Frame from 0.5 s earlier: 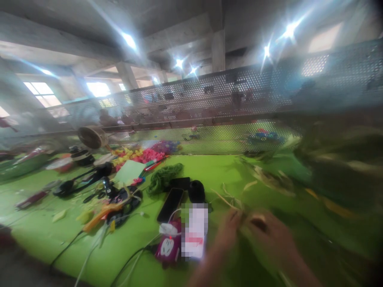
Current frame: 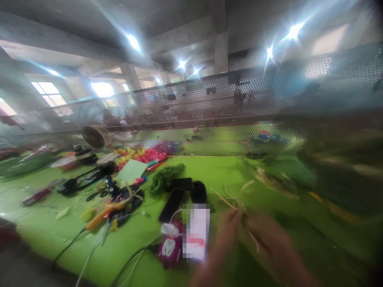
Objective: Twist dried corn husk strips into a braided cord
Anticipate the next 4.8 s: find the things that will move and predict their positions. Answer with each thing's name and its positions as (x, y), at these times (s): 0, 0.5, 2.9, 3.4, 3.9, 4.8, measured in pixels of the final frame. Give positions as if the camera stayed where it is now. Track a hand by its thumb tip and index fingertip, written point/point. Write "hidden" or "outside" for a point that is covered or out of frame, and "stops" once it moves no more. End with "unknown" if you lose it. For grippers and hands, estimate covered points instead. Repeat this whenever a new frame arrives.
pale yellow corn husk strips: (242, 212) (248, 217) (246, 216) (242, 213) (245, 220) (246, 224)
left hand: (243, 211)/(245, 219) (249, 217)/(252, 226) (246, 218)/(250, 222) (241, 212)/(244, 218) (242, 227)/(247, 229) (248, 246)/(253, 242)

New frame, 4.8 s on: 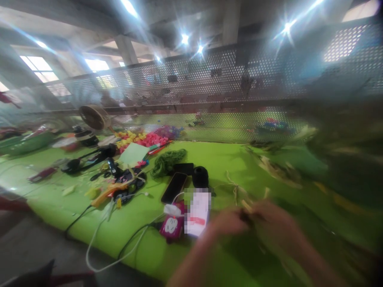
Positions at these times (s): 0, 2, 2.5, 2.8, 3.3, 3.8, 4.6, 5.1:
pale yellow corn husk strips: (247, 209) (249, 205) (249, 206) (251, 204) (252, 203) (253, 203) stops
left hand: (247, 228)/(252, 224) (248, 214)/(253, 215) (246, 214)/(247, 219) (248, 207)/(248, 212) (248, 205)/(248, 211) (246, 204)/(252, 209) (250, 207)/(256, 209) (251, 209)/(255, 208)
right hand: (252, 213)/(248, 218) (252, 210)/(248, 211) (257, 208)/(256, 213) (258, 208)/(254, 210) (259, 205)/(257, 207) (260, 208)/(258, 211) stops

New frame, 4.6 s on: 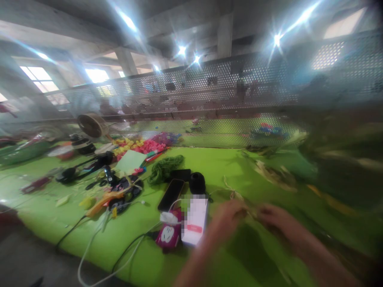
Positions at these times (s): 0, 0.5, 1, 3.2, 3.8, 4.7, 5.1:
pale yellow corn husk strips: (250, 210) (249, 211) (247, 208) (242, 202) (246, 207) (233, 199) (241, 204)
left hand: (245, 212)/(252, 214) (247, 214)/(251, 213) (246, 215)/(249, 213) (241, 203)/(238, 200) (249, 208)/(248, 208) (231, 196)/(232, 199) (240, 200)/(240, 207)

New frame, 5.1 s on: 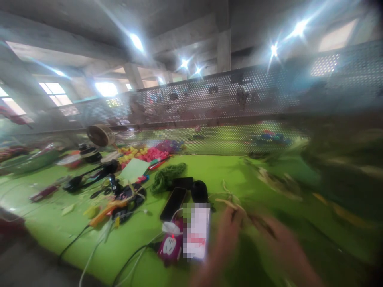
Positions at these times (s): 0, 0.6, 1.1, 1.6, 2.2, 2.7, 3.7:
pale yellow corn husk strips: (244, 214) (251, 219) (253, 219) (251, 219) (253, 218) (248, 217) (244, 216)
right hand: (254, 220)/(248, 218) (256, 217)/(258, 225) (259, 216)/(259, 223) (255, 220)/(254, 226) (259, 217)/(257, 221) (255, 217)/(254, 215) (248, 228)/(249, 237)

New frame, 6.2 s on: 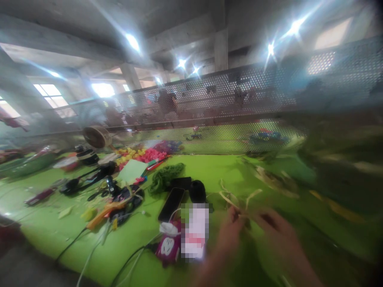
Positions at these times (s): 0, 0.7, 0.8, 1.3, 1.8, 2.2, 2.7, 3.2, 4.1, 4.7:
left hand: (247, 216)/(247, 216) (244, 212)/(242, 219) (240, 209)/(239, 216) (237, 207)/(236, 215) (249, 223)/(250, 224) (252, 222)/(250, 222) (244, 216)/(244, 218) (244, 226)/(248, 226) (248, 229)/(250, 224) (249, 225)/(248, 220)
right hand: (254, 214)/(253, 216) (254, 214)/(252, 210) (253, 215)/(253, 204) (248, 225)/(241, 221) (253, 219)/(251, 220) (253, 216)/(252, 213) (255, 215)/(251, 214) (251, 222)/(246, 222) (252, 218)/(253, 221) (252, 218)/(252, 220)

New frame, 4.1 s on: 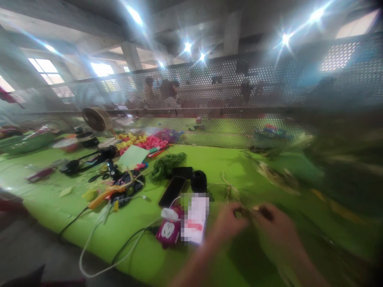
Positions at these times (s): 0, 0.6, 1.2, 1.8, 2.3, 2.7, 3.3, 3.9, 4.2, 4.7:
pale yellow corn husk strips: (247, 210) (249, 210) (245, 209) (246, 210) (247, 213) (247, 213) (245, 213) (247, 216) (247, 213) (259, 227)
left hand: (248, 221)/(250, 216) (249, 216)/(248, 212) (242, 216)/(243, 211) (243, 217)/(244, 213) (244, 219)/(246, 213) (243, 220)/(245, 216) (241, 222)/(244, 216) (246, 225)/(250, 219) (251, 222)/(252, 220) (264, 243)/(263, 236)
right hand: (253, 210)/(253, 213) (253, 210)/(252, 212) (254, 216)/(247, 214) (252, 215)/(250, 219) (251, 216)/(250, 222) (249, 215)/(249, 222) (250, 218)/(241, 213) (249, 215)/(249, 222) (252, 212)/(250, 215) (265, 203)/(263, 207)

